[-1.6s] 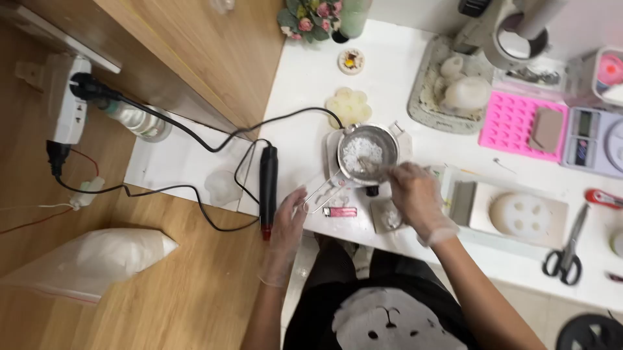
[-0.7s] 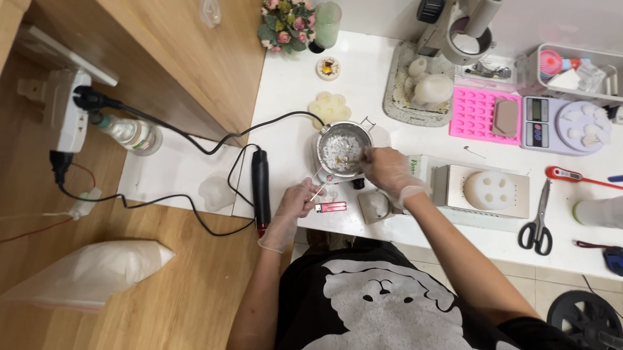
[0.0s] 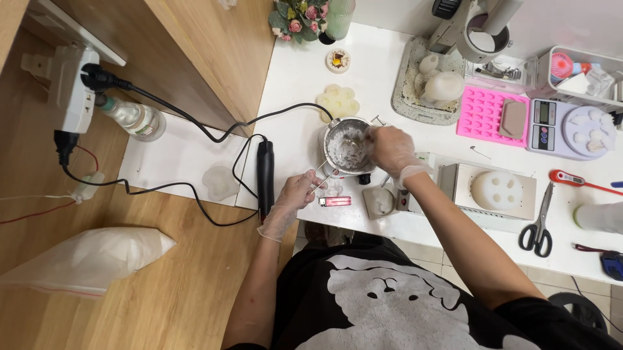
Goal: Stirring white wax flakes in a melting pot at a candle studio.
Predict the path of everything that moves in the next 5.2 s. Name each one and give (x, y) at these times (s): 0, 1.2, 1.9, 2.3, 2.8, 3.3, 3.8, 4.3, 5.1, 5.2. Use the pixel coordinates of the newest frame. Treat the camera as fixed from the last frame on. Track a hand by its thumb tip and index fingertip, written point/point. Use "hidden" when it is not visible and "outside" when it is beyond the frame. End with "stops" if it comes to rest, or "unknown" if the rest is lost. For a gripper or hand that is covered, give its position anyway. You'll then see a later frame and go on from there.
small gold stirring spoon: (361, 140) (356, 140) (375, 145) (368, 162) (355, 149) (365, 153) (358, 159) (372, 145) (372, 150) (365, 160)
right hand: (366, 142)/(365, 143) (368, 144)/(358, 141) (391, 152)/(387, 148) (378, 167)/(372, 165) (370, 155)/(371, 159) (376, 159)/(383, 161) (372, 167)/(370, 170) (380, 144)/(382, 141) (374, 158)/(389, 157) (370, 170)/(371, 166)

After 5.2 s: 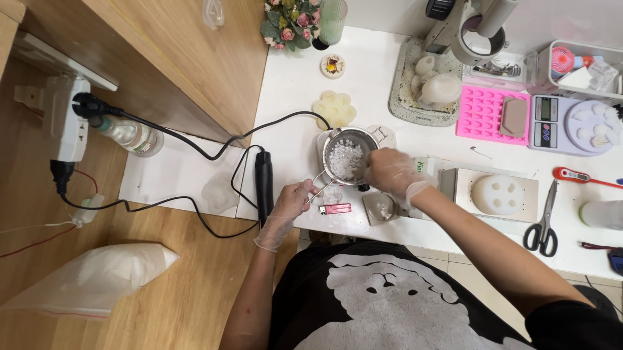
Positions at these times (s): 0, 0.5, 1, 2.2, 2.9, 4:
small gold stirring spoon: (362, 166) (369, 149) (354, 143) (356, 166) (355, 139) (358, 154)
right hand: (368, 176)/(369, 172) (374, 153)/(377, 151) (372, 143)/(377, 141) (361, 174)/(366, 169) (366, 136)/(371, 134) (368, 165)/(371, 155)

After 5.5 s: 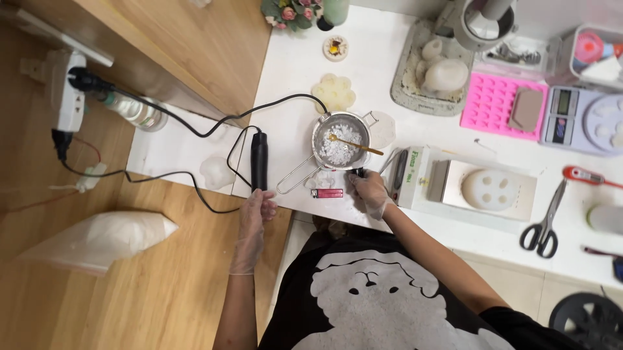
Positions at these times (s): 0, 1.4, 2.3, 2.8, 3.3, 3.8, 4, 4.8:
small gold stirring spoon: (354, 145) (341, 147) (352, 154) (363, 134) (355, 133) (353, 130) (350, 130) (343, 138)
left hand: (256, 191)/(272, 196) (305, 172)/(297, 152) stops
right hand: (349, 175)/(346, 177) (352, 159)/(346, 150) (366, 156)/(360, 154) (376, 147)/(369, 138) (373, 149)/(366, 141) (369, 140)/(363, 131) (365, 139)/(360, 133) (361, 145)/(353, 139)

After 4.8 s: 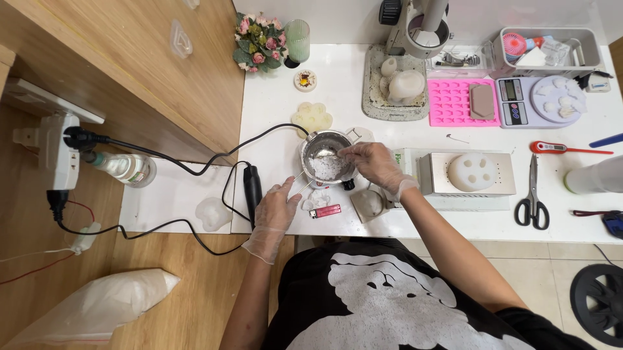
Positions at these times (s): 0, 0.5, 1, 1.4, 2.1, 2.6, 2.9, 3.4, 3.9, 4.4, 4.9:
small gold stirring spoon: (330, 156) (342, 156) (346, 146) (339, 168) (351, 151) (348, 144) (334, 166) (333, 163) (332, 165) (343, 168) (335, 148)
right hand: (348, 158)/(339, 155) (356, 164)/(351, 156) (358, 157)/(355, 149) (350, 170)/(344, 162) (364, 158)/(360, 152) (360, 155)/(356, 146) (354, 159)/(348, 160) (351, 165)/(344, 161) (350, 161)/(343, 161) (354, 167)/(348, 166) (347, 155)/(340, 152)

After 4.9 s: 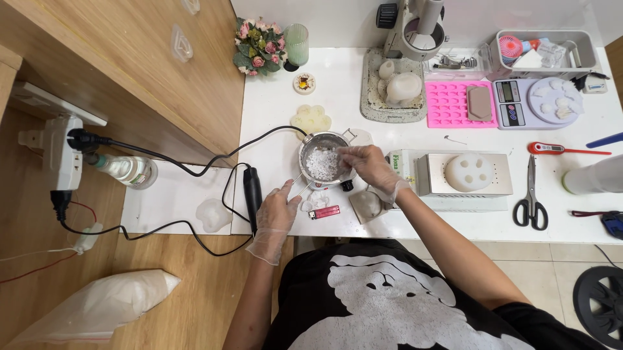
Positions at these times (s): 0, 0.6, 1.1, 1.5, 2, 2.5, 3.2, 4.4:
small gold stirring spoon: (333, 150) (343, 147) (342, 146) (328, 155) (332, 170) (334, 162) (333, 173) (341, 145)
right hand: (344, 156)/(337, 153) (356, 152)/(351, 149) (354, 151)/(349, 148) (344, 157)/(336, 154) (345, 161)/(340, 163) (349, 162)/(346, 159) (346, 165)/(341, 165) (348, 141)/(346, 140)

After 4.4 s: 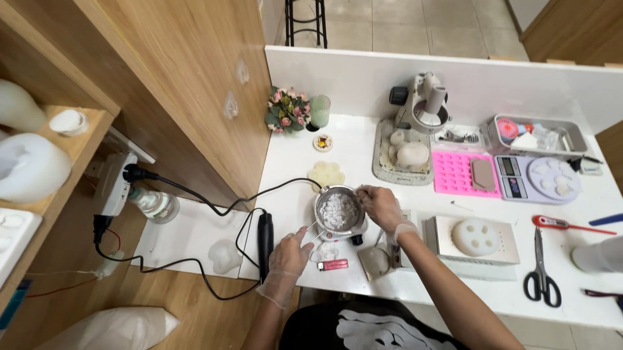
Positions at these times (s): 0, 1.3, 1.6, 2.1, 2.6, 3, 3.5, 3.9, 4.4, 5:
small gold stirring spoon: (353, 197) (344, 205) (344, 211) (345, 204) (356, 201) (355, 204) (352, 203) (351, 204) (354, 214) (351, 217)
right hand: (360, 194)/(358, 194) (357, 215)/(350, 209) (354, 216)/(348, 211) (357, 208)/(351, 205) (367, 209)/(363, 203) (367, 214)/(362, 208) (366, 208)/(361, 203) (365, 211)/(360, 206) (366, 215)/(359, 214) (367, 216)/(360, 214)

